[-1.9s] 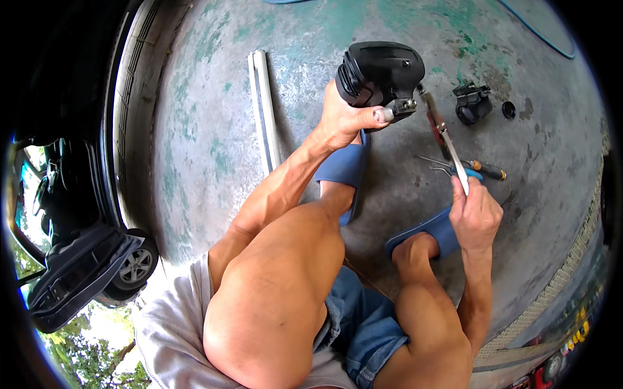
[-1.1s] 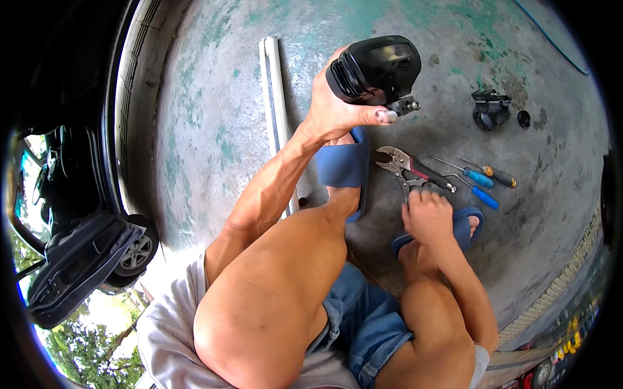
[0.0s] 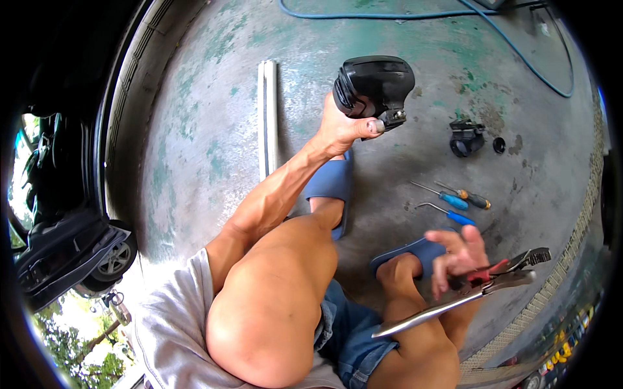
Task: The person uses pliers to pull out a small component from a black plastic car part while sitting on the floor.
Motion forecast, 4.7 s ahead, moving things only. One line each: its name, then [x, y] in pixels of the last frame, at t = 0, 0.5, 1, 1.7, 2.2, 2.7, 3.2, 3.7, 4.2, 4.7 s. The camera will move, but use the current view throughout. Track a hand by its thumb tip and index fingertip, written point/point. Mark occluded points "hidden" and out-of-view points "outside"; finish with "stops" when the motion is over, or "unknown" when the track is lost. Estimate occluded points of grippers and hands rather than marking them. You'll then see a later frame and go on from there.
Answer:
black plastic car part: [375, 86] [420, 82] [413, 93] [407, 104] [411, 123] [407, 130] [407, 129] [407, 127] [428, 143] [421, 145]
locking pliers with red and black grip: [487, 279] [520, 271] [470, 210] [453, 198] [445, 199] [447, 197] [449, 194] [450, 191] [457, 201] [452, 204]
left hand: [383, 129]/[381, 76] [433, 132]/[419, 68] [429, 147]/[404, 67] [421, 158]/[389, 68] [421, 176]/[396, 80] [422, 176]/[394, 86] [421, 174]/[384, 82] [417, 166]/[387, 86] [425, 177]/[413, 100] [426, 180]/[421, 116]
right hand: [455, 300]/[467, 231] [480, 301]/[540, 243] [474, 240]/[460, 183] [435, 224]/[475, 180] [434, 225]/[476, 181] [437, 221]/[484, 176] [439, 220]/[483, 175] [443, 214]/[482, 169] [449, 217]/[481, 189] [444, 222]/[467, 205]

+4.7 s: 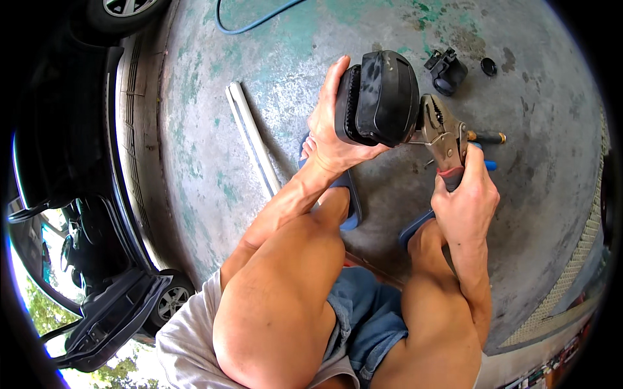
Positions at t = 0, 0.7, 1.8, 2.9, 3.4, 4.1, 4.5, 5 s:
black plastic car part: [379, 99] [363, 98] [356, 98] [362, 99] [372, 99] [355, 105] [353, 107] [365, 103]
locking pliers with red and black grip: [448, 149] [435, 158] [427, 153] [428, 151] [429, 145] [418, 149] stops
left hand: [405, 134]/[362, 70] [388, 144]/[359, 84] [381, 141]/[353, 80] [388, 141]/[358, 89] [388, 138]/[350, 82] [376, 143]/[340, 97] [380, 141]/[354, 99] [381, 138]/[343, 91]
right hand: [447, 173]/[464, 144] [429, 192]/[448, 157] [426, 192]/[443, 152] [427, 187]/[442, 161] [428, 180]/[437, 153] [423, 179]/[431, 149] [426, 180]/[431, 152] [421, 180]/[428, 156]

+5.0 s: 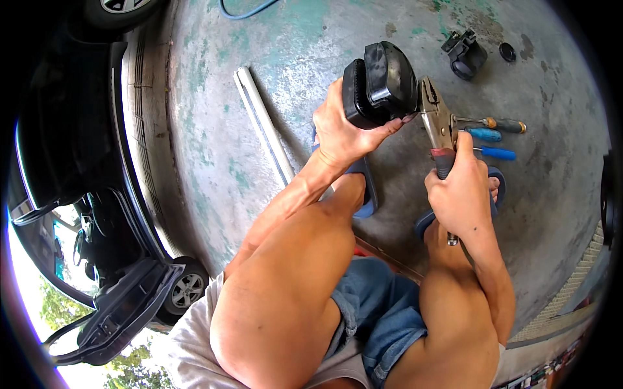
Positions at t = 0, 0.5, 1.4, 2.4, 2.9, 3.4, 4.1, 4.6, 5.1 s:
black plastic car part: [381, 86] [370, 88] [377, 98] [379, 97] [378, 96] [377, 94] [375, 95] [374, 102] [370, 109]
locking pliers with red and black grip: [439, 132] [442, 137] [412, 123] [406, 123] [404, 127] [405, 127] [406, 126] [408, 120] [419, 128]
left hand: [398, 124]/[357, 73] [400, 133]/[366, 76] [392, 85]/[365, 72] [393, 87]/[363, 82] [390, 88]/[368, 82] [390, 87]/[369, 81] [389, 82]/[368, 82] [385, 66]/[368, 77] [379, 97]/[367, 86]
right hand: [440, 169]/[447, 144] [448, 172]/[454, 136] [423, 150]/[432, 140] [422, 156]/[428, 152] [422, 163]/[427, 155] [419, 162]/[425, 152] [417, 154]/[422, 143] [423, 154]/[430, 145] [432, 161]/[440, 147]

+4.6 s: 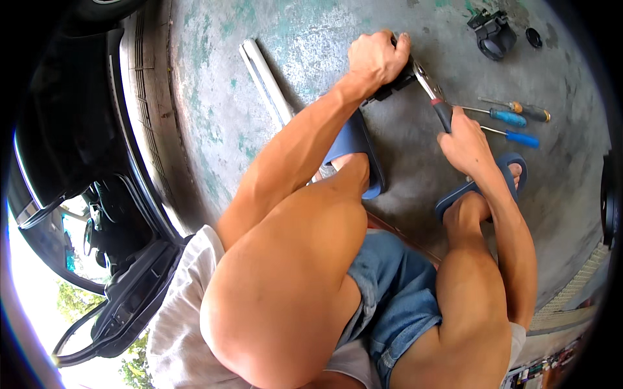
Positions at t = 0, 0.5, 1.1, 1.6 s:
black plastic car part: [396, 74] [393, 82] [378, 74] [389, 82]
locking pliers with red and black grip: [433, 95] [445, 104] [465, 121] [477, 136]
left hand: [409, 37]/[389, 47] [404, 69]/[389, 57] [381, 118]/[383, 29] [392, 138]/[385, 33]
right hand: [449, 132]/[455, 124] [458, 140]/[467, 127] [493, 160]/[504, 118] [500, 174]/[512, 133]

